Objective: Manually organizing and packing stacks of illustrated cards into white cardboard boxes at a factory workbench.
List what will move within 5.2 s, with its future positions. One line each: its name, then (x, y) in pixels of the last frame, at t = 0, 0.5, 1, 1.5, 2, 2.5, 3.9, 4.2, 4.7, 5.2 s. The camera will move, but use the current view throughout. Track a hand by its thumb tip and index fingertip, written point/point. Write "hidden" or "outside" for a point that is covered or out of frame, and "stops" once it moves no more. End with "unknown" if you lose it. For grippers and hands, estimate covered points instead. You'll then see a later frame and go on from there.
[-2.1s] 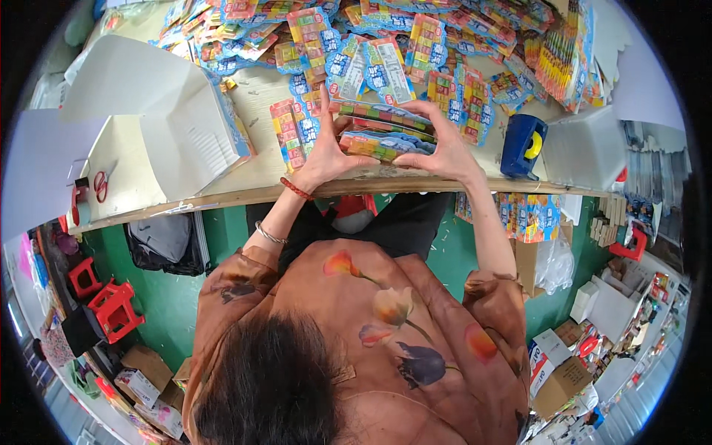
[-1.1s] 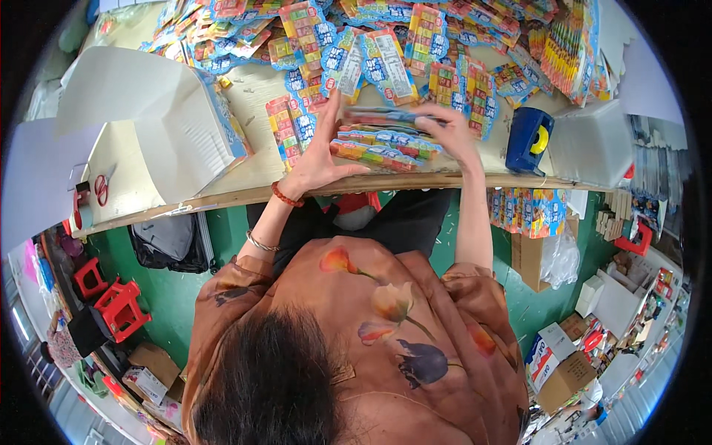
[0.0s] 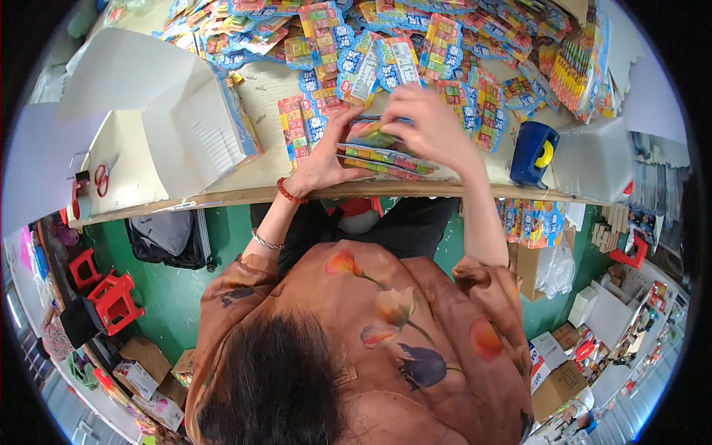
stack of colorful illustrated cards: (384, 150) (383, 149) (383, 149) (388, 144) (389, 145) (382, 152) (358, 146) stops
colorful illustrated card: (376, 133) (374, 130) (429, 94) (481, 68) stops
colorful illustrated card: hidden hidden hidden (382, 166) (478, 96) hidden hidden hidden hidden hidden
left hand: (369, 174)/(362, 108) (371, 172)/(362, 111) (368, 174)/(362, 116) (367, 177)/(355, 111) (366, 175)/(359, 118) (364, 177)/(340, 103) (348, 176)/(318, 100) (345, 180)/(323, 107) (347, 179)/(304, 101) (346, 179)/(304, 102)
right hand: (389, 130)/(393, 121) (385, 128)/(385, 119) (454, 83)/(466, 54) (421, 158)/(420, 145) (493, 133)/(496, 126) (441, 120)/(406, 115) (440, 139)/(413, 99) (437, 129)/(413, 100) (411, 142)/(404, 116) (406, 146)/(404, 118)

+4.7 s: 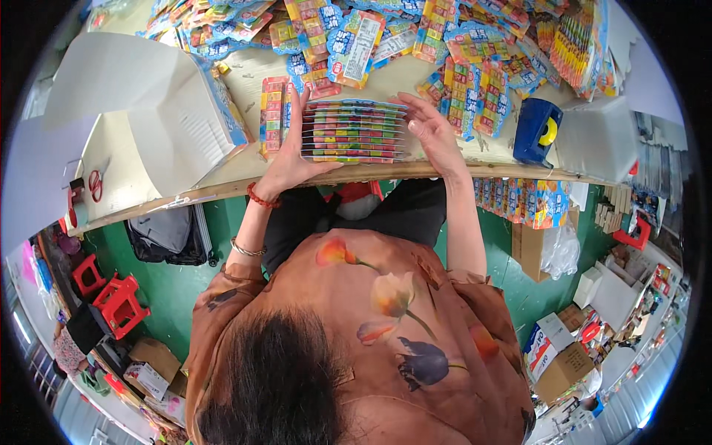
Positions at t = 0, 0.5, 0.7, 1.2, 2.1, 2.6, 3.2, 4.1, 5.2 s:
stack of colorful illustrated cards: (355, 131) (354, 131) (354, 132) (357, 129) (357, 132) (358, 127) (304, 135) (201, 136) (210, 140)
white cardboard box with open lid: (187, 129) (187, 129) (187, 129) (187, 129) (187, 129) (187, 129) (187, 129) (189, 108) (190, 118)
illustrated card with white label back: (357, 48) (357, 48) (357, 48) (357, 48) (373, 51) stops
left hand: (343, 164)/(294, 86) (343, 164)/(294, 87) (342, 165)/(294, 87) (344, 169)/(299, 89) (345, 172)/(319, 96) (343, 161)/(305, 86) (284, 171)/(238, 102) (212, 163)/(168, 128) (218, 181)/(190, 112)
right hand: (408, 122)/(400, 95) (404, 127)/(399, 97) (402, 129)/(398, 98) (401, 121)/(399, 101) (398, 65)/(398, 46) (400, 126)/(394, 86) (347, 157)/(345, 79) (228, 128)/(213, 116) (235, 134)/(237, 126)

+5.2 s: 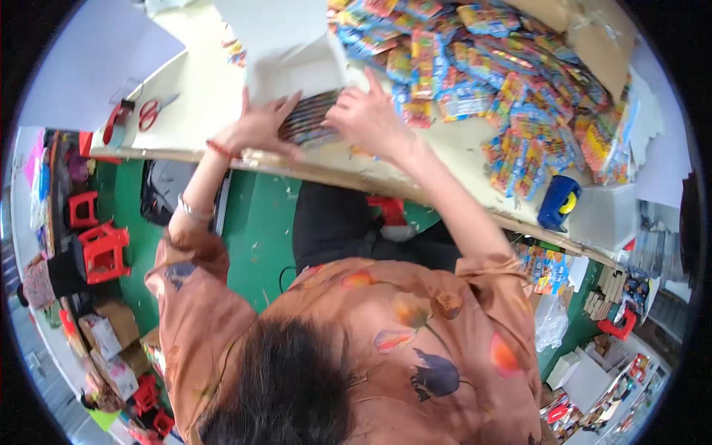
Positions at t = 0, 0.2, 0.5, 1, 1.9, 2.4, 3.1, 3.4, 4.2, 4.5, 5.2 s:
stack of colorful illustrated cards: hidden hidden hidden hidden (397, 32) (410, 81) (459, 134) (465, 148) (439, 152) stops
left hand: (300, 157)/(298, 87) (302, 159)/(300, 86) (408, 156)/(410, 128) (376, 34)/(362, 41) (402, 32)/(383, 31) (431, 100)/(419, 90) (423, 144)/(445, 108) (431, 149)/(455, 86) (410, 143)/(408, 126) (402, 148)/(399, 132) (392, 146)/(394, 129)
right hand: (340, 123)/(344, 117) (401, 95)/(405, 87) (425, 74)/(460, 60) (436, 18)/(452, 17) (421, 45)/(462, 33) (482, 94)/(506, 80) (470, 143)/(492, 103) (483, 158)/(497, 132) (460, 158)/(492, 134) (479, 155)/(485, 143) (481, 158)/(484, 140)

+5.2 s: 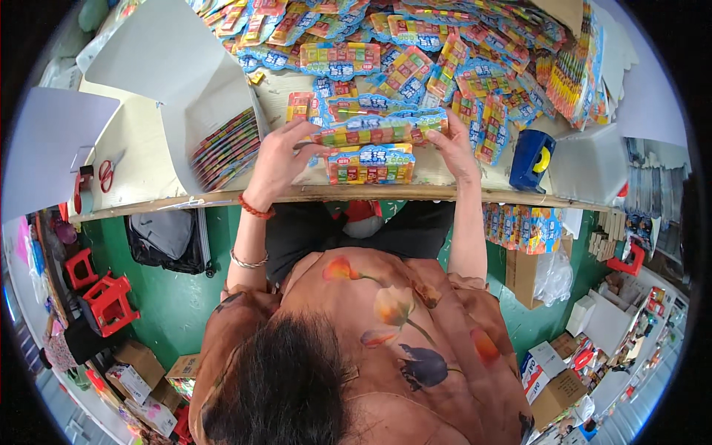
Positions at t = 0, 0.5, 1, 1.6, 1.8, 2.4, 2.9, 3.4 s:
stack of colorful illustrated cards: (376, 142) (384, 143) (379, 137) (378, 151) (375, 155) (383, 133) (369, 145) (367, 154)
illustrated card with white label back: (350, 132) (349, 73) (351, 110) (341, 93) (334, 96) stops
illustrated card with white label back: hidden hidden hidden hidden hidden hidden (380, 156) (437, 49)
left hand: (320, 148)/(318, 129) (315, 91)/(313, 77) (330, 105)/(342, 94) (362, 178)/(329, 104) (356, 188)/(323, 120) (368, 162)/(328, 96) (351, 178)/(340, 118) (352, 178)/(331, 117)
right hand: (426, 131)/(427, 109) (425, 134)/(424, 113) (410, 129)/(414, 103) (416, 140)/(416, 117) (417, 147)/(409, 124) (444, 114)/(422, 97) (423, 167)/(407, 140) (434, 123)/(447, 111)

